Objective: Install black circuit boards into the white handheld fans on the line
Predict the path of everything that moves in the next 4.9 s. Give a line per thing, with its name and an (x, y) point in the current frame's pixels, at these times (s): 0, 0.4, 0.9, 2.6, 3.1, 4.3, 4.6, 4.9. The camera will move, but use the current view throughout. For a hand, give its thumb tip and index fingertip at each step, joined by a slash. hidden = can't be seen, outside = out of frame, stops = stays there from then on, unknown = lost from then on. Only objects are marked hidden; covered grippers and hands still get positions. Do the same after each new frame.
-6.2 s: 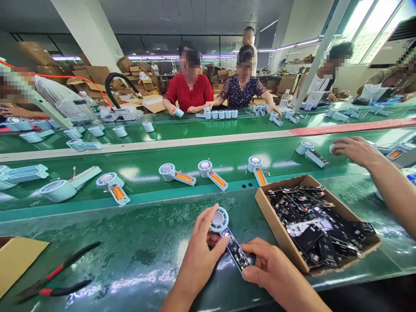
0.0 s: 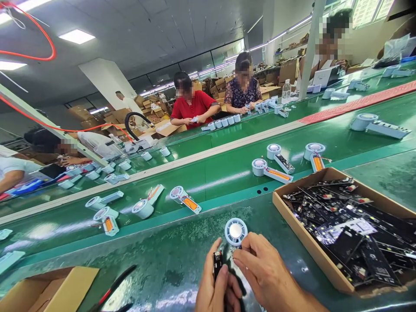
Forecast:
black circuit board: (220, 274) (226, 275) (230, 276) (226, 280) (228, 275) (227, 275) (230, 274) (229, 272)
left hand: (227, 258)/(220, 243) (233, 265)/(234, 256) (233, 270)/(234, 257) (229, 258)/(235, 270) (230, 264)/(231, 250) (230, 267)/(229, 247) stops
right hand: (243, 257)/(240, 269) (241, 261)/(239, 274) (240, 262)/(238, 276) (237, 263)/(238, 276) (239, 256)/(235, 265) (266, 262)/(251, 263) (254, 266)/(246, 270) (238, 255)/(238, 254)

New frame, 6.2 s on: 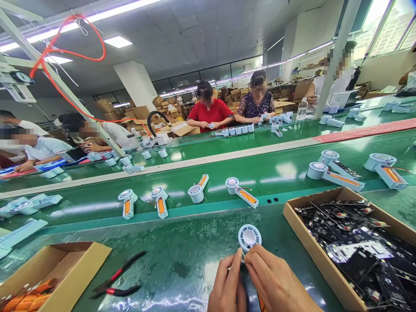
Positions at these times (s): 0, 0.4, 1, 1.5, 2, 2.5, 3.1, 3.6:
white handheld fan: (253, 254) (252, 254) (257, 261) (258, 265) (259, 261) (258, 262) (259, 261) (254, 257)
black circuit board: (242, 277) (242, 278) (241, 280) (249, 242) (280, 249) (272, 263) (275, 264) (270, 274)
left hand: (235, 274)/(242, 252) (233, 277)/(241, 253) (232, 277)/(227, 239) (248, 256)/(232, 216) (256, 256)/(247, 226) (255, 253)/(244, 225) (254, 255)/(245, 226) (248, 254)/(243, 228)
right hand: (252, 264)/(246, 276) (251, 265)/(246, 277) (258, 269)/(232, 241) (254, 246)/(230, 225) (275, 251)/(283, 247) (281, 269)/(269, 262) (271, 262)/(268, 269) (268, 274)/(260, 257)

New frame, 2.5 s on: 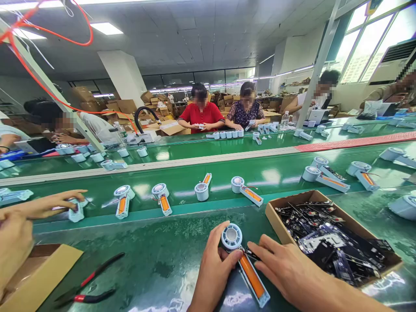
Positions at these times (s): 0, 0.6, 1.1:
black circuit board: (254, 257) (256, 257) (251, 267)
right hand: (261, 262)/(251, 257) (252, 255)/(249, 263) (249, 268)/(243, 252)

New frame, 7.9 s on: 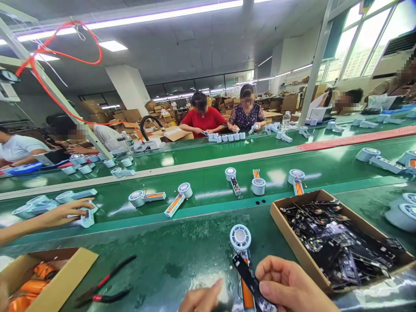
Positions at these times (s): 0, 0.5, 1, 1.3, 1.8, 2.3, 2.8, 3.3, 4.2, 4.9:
black circuit board: (252, 283) (238, 277) (225, 273) (218, 271) (215, 260) (224, 264) (223, 260) (226, 264) (225, 264) (230, 269)

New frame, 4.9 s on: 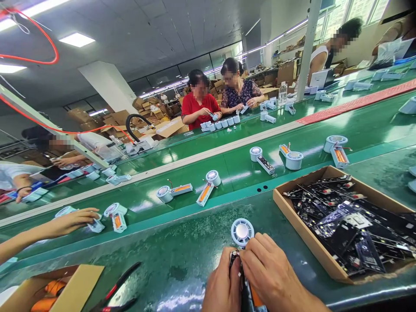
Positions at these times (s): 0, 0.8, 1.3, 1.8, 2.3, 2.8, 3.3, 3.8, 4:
black circuit board: (235, 269) (236, 272) (233, 266) (234, 266) (235, 265) (234, 269) (240, 279) stops
left hand: (239, 257)/(245, 266) (238, 259)/(244, 268) (238, 260)/(234, 244) unknown
right hand: (246, 256)/(247, 272) (245, 252)/(243, 267) (247, 265)/(244, 280) (248, 266)/(243, 272) (248, 258)/(243, 268) (249, 256)/(244, 266) (249, 260)/(246, 271) (246, 256)/(243, 266) (249, 257)/(244, 268)

